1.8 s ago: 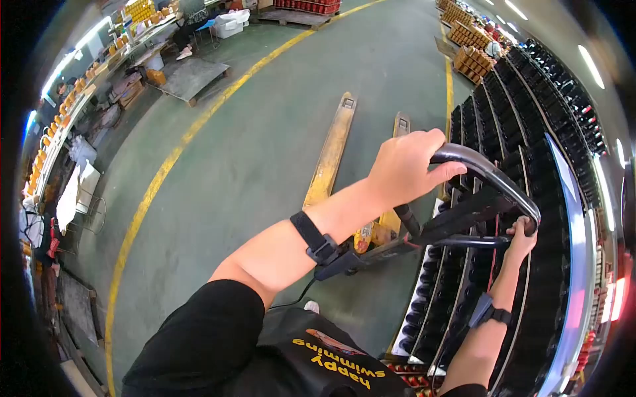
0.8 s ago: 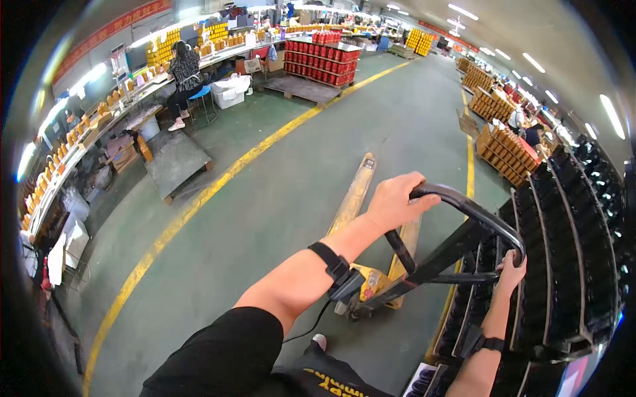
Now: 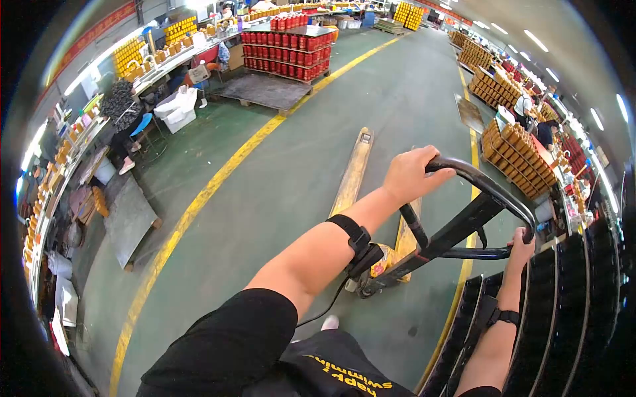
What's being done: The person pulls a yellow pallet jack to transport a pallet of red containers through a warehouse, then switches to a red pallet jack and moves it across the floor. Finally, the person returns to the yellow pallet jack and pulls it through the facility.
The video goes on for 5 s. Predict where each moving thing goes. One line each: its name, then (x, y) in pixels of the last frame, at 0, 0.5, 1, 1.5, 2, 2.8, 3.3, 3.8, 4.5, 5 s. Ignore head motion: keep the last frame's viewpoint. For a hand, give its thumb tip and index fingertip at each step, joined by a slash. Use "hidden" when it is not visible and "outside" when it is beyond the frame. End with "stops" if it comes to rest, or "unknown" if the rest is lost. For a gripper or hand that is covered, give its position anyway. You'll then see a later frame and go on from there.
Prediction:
yellow pallet jack: (383, 258) (415, 139) (430, 92) (447, 74) (447, 63) (448, 52) (445, 48) (437, 43) (426, 27) (413, 21)
left hand: (450, 174)/(436, 160) (446, 79)/(438, 76) (449, 59)/(445, 57) (456, 52)/(452, 51) (452, 44)/(449, 43) (439, 35)/(439, 38) (440, 32)/(439, 33) (433, 28)/(431, 29) (418, 14)/(417, 16) (404, 8)/(404, 10)
right hand: (520, 228)/(520, 229) (500, 129)/(501, 130) (489, 94)/(490, 96) (485, 78)/(485, 79) (476, 64)/(477, 65) (460, 52)/(461, 52) (457, 46)/(458, 47) (449, 40)/(449, 40) (429, 21)/(430, 22) (413, 14)/(413, 14)

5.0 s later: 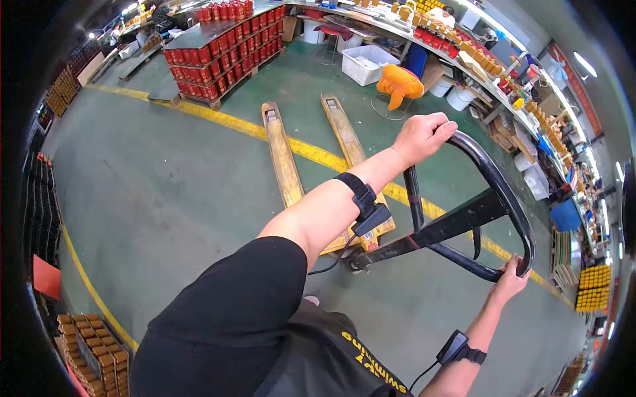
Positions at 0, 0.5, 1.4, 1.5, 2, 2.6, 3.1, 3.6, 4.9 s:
yellow pallet jack: (368, 236) (447, 157) (449, 91) (452, 93) (434, 51) (406, 33) (391, 17) (374, 6) (372, 10)
left hand: (456, 126)/(445, 133) (483, 69)/(476, 76) (464, 49)/(458, 45) (465, 52)/(460, 46) (444, 33)/(438, 28) outside/(371, 3) outside outside outside
right hand: (516, 255)/(517, 258) (535, 151)/(537, 153) (491, 73)/(492, 73) (481, 66)/(481, 64) (437, 31)/(436, 29) (414, 19)/(414, 17) (395, 10)/(395, 11) (384, 6)/(383, 4) (379, 4)/(378, 3)

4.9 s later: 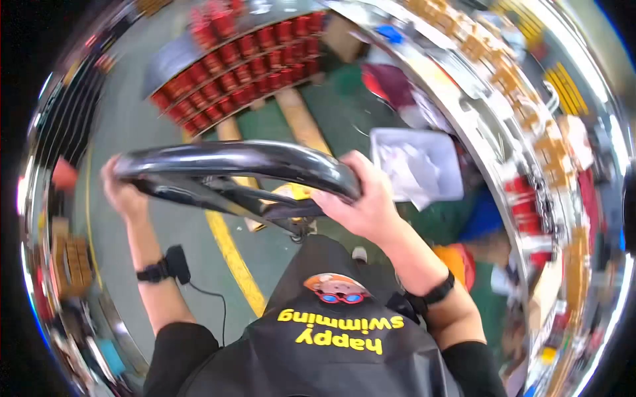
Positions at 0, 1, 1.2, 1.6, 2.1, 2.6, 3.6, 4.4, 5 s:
yellow pallet jack: (290, 194) (180, 152) (189, 135) (204, 102) (195, 89) (183, 178) (191, 304) (183, 233) (204, 207)
left hand: (104, 170)/(116, 157) (116, 170)/(129, 155) (115, 161)/(133, 149) (121, 130)/(138, 129) (119, 138)/(140, 141) (137, 291)/(148, 264) (145, 358)/(154, 319) (144, 274)/(146, 233) (139, 151)/(175, 136)
right hand: (315, 197)/(332, 173) (342, 110)/(351, 102) (338, 88)/(345, 77) (329, 73)/(327, 54) (310, 57)/(319, 60) (357, 189)/(364, 186) (401, 283)/(407, 284) (432, 290)/(439, 297) (394, 214)/(394, 207)

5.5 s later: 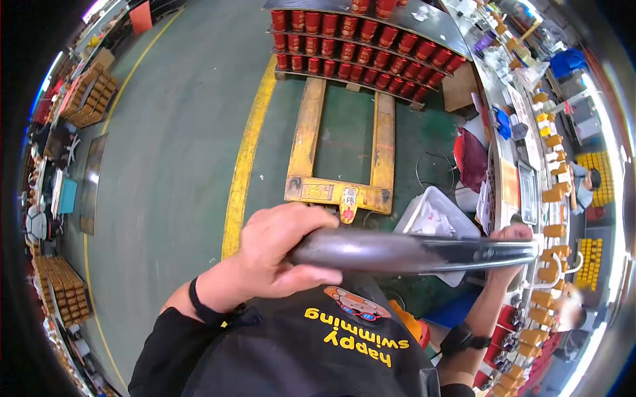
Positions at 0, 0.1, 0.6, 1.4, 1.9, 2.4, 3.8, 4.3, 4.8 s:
yellow pallet jack: (346, 197) (346, 182) (353, 115) (339, 93) (331, 86) (331, 78) (346, 275) (284, 308) (283, 309)
left hand: (343, 276)/(333, 223) (353, 232)/(336, 180) (348, 120)/(335, 84) (362, 90)/(343, 62) (370, 74)/(347, 45) (364, 72)/(341, 46) (328, 335)/(316, 299) (252, 379)/(240, 365) (234, 369)/(232, 360)
right hand: (522, 234)/(514, 233) (527, 201)/(524, 194) (510, 165)/(514, 163) (505, 109)/(497, 109) (484, 85)/(485, 86) (477, 75)/(479, 75) (424, 307)/(456, 303) (309, 395)/(324, 389) (280, 388)/(288, 382)

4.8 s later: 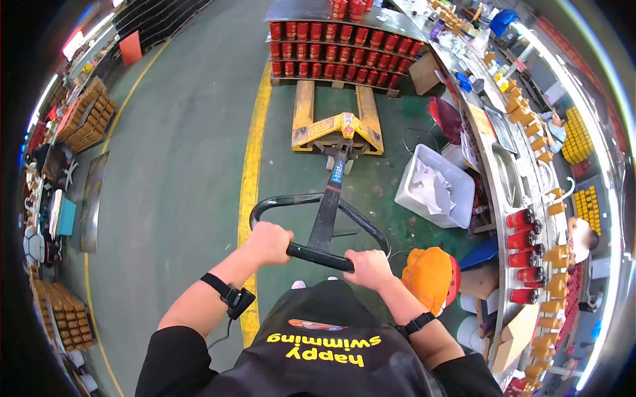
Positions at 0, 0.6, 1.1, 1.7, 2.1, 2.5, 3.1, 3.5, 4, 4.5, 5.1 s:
yellow pallet jack: (345, 131) (348, 141) (363, 145) (362, 134) (362, 127) (376, 126) (369, 124) (365, 126) (357, 122) stops
left hand: (287, 256)/(283, 247) (307, 291)/(304, 285) (329, 301)/(323, 296) (335, 299)/(331, 293) (335, 295)/(331, 288) (362, 227)/(355, 216) (348, 249)/(345, 240) (347, 253)/(341, 242) (334, 289)/(330, 281) (329, 298)/(326, 291) (340, 278)/(336, 269)
right hand: (344, 273)/(351, 262) (358, 298)/(362, 288) (375, 300)/(377, 295) (377, 298)/(377, 290) (377, 295)/(379, 286) (409, 230)/(411, 217) (395, 252)/(398, 239) (395, 254)/(395, 244) (374, 290)/(375, 281) (362, 297)/(366, 292) (377, 279)/(382, 271)

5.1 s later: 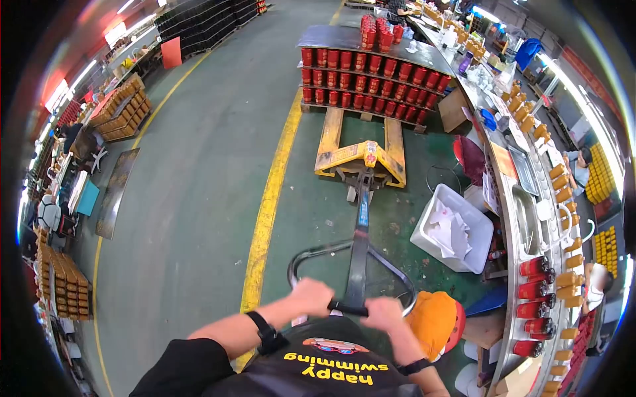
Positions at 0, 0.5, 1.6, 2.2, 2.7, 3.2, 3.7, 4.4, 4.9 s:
yellow pallet jack: (368, 159) (372, 158) (374, 161) (378, 159) (376, 167) (377, 163) (347, 160) (291, 212) (229, 267)
pallet of red containers: (372, 75) (372, 75) (372, 75) (372, 75) (372, 75) (380, 81) (355, 72) (320, 90) (272, 111)
left hand: (325, 312)/(323, 303) (349, 257)/(346, 241) (317, 328)/(316, 322) (324, 313)/(320, 306) (342, 268)/(339, 253) (315, 327)/(313, 319) (253, 301)/(254, 295) (206, 314)/(210, 308) (175, 341)/(178, 336)
right hand: (364, 319)/(370, 312) (393, 264)/(398, 251) (351, 334)/(355, 329) (360, 322)/(367, 313) (386, 274)/(392, 262) (352, 332)/(354, 328) (285, 320)/(292, 316) (232, 336)/(238, 333) (198, 363)/(203, 361)

